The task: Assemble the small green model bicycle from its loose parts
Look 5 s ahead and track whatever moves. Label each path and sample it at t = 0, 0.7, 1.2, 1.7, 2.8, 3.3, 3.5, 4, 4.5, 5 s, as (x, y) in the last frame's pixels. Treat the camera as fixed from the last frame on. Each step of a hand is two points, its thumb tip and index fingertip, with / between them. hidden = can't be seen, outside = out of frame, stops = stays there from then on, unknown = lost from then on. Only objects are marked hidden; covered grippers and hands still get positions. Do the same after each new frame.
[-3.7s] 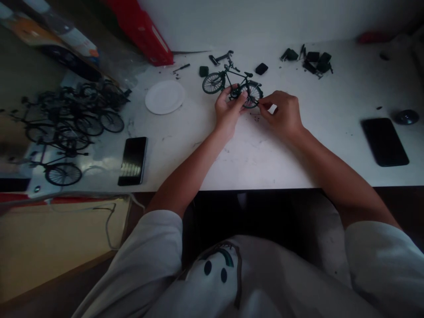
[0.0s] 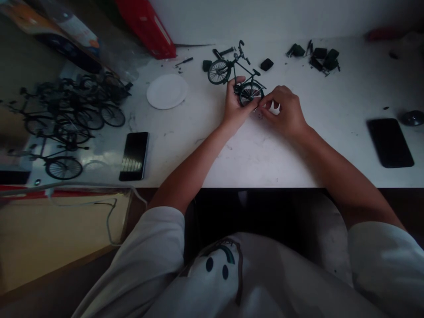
green model bicycle: (235, 78) (243, 78) (243, 76) (243, 76) (234, 74) (234, 72) (235, 73) (237, 73) (244, 76) (244, 76)
thin silver wire stay: (258, 108) (258, 104) (260, 98) (261, 98) (254, 83) (259, 92) (259, 93) (260, 86) hidden hidden
left hand: (261, 92)/(243, 73) (249, 93)/(247, 73) (254, 96)/(251, 74) (257, 97)/(251, 72) (247, 90)/(239, 68) (248, 91)/(241, 70) (251, 91)/(240, 67) (255, 93)/(244, 65) (262, 97)/(254, 69) (262, 99)/(255, 70)
right hand: (257, 107)/(260, 109) (259, 105)/(258, 103) (259, 101)/(264, 102) (260, 103)/(264, 102) (261, 109)/(267, 109) (262, 119)/(263, 119) (263, 119)/(264, 119) (262, 99)/(263, 102) (263, 99)/(263, 101) (260, 96)/(264, 102)

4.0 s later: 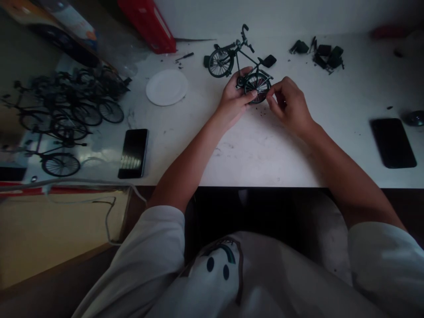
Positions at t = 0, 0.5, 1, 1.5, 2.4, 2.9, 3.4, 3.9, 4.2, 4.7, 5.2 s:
green model bicycle: (240, 70) (247, 73) (247, 73) (248, 75) (236, 74) (233, 74) (237, 77) (237, 76) (236, 75) (239, 72) (244, 72)
small black screwdriver: hidden hidden hidden hidden (295, 100) (283, 82) (275, 96) (277, 99) (277, 100) (272, 95) (270, 100)
left hand: (257, 90)/(246, 62) (264, 95)/(257, 65) (265, 97)/(258, 67) (269, 95)/(260, 71) (258, 90)/(247, 69) (257, 87)/(243, 67) (261, 90)/(249, 71) (260, 92)/(249, 74) (261, 91)/(246, 68) (264, 91)/(252, 64) (260, 94)/(254, 67)
right hand: (265, 97)/(266, 100) (266, 97)/(266, 99) (263, 94)/(266, 100) (261, 97)/(269, 104) (302, 101)/(301, 102) (281, 78)/(277, 81) (270, 91)/(264, 97) (268, 96)/(263, 100) (266, 97)/(266, 104) (266, 96)/(270, 97) (270, 88)/(273, 113)

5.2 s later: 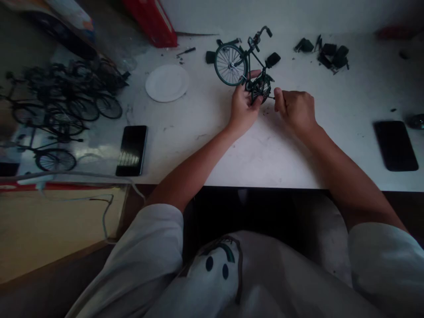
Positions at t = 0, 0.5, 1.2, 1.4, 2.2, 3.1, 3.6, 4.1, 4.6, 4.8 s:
green model bicycle: (248, 69) (242, 65) (246, 66) (240, 66) (240, 65) (246, 67) (251, 68) (247, 70) (244, 71) (250, 72)
small black screwdriver: (274, 99) (272, 96) (272, 96) (267, 98) (267, 99) (271, 97) (270, 96) (287, 79) (290, 87) (297, 85)
right hand: (275, 87)/(276, 112) (270, 94)/(272, 99) (267, 95)/(267, 97) (266, 98)/(265, 101) (267, 99)/(267, 103) (266, 91)/(265, 105) (268, 80)/(266, 111) (286, 62)/(282, 93) (269, 84)/(271, 93) (275, 79)/(278, 90)

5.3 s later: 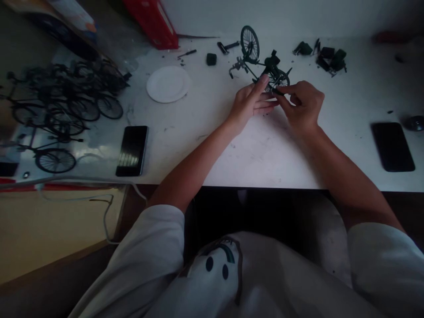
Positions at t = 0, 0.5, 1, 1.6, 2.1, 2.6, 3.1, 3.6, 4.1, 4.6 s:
green model bicycle: (260, 66) (242, 65) (237, 62) (245, 60) (244, 61) (245, 63) stops
small black screwdriver: (293, 98) (289, 99) (298, 112) (289, 116) (297, 110) (292, 111) (292, 113) (291, 110) (285, 112) (292, 112)
left hand: (264, 73)/(272, 86) (254, 75)/(254, 73) (253, 82)/(250, 77) (258, 86)/(255, 79) (257, 85)/(255, 79) (259, 87)/(256, 80) (260, 86)/(256, 82) (261, 88)/(259, 84) stops
right hand: (271, 91)/(273, 91) (271, 99)/(272, 102) (286, 130)/(287, 128) (282, 125)/(288, 127) (287, 124)/(286, 122) (279, 121)/(281, 122) (283, 121)/(279, 119) (282, 121)/(279, 121) (279, 118)/(280, 118) (283, 121)/(280, 120)

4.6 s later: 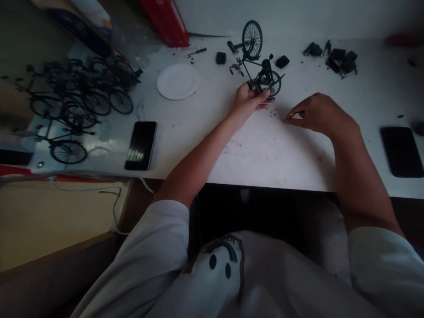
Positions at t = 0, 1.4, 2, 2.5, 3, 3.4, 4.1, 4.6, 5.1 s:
green model bicycle: (257, 65) (263, 62) (263, 63) (264, 63) (265, 64) stops
thin silver wire stay: (284, 121) (277, 108) (278, 107) (279, 105) (280, 106) (280, 106) (281, 106) (281, 105) (283, 100)
left hand: (270, 88)/(268, 84) (272, 93)/(266, 79) (273, 93)/(266, 79) (272, 92)/(267, 75) (273, 95)/(268, 80) (273, 96)/(268, 80) (273, 96)/(269, 82) (276, 96)/(268, 81) (275, 102)/(268, 88)
right hand: (290, 122)/(288, 121) (274, 113)/(283, 117) (275, 109)/(287, 115) (281, 104)/(290, 114) (282, 102)/(290, 113) (282, 100)/(289, 111) (280, 100)/(288, 109) (282, 99)/(288, 108) (278, 100)/(288, 103)

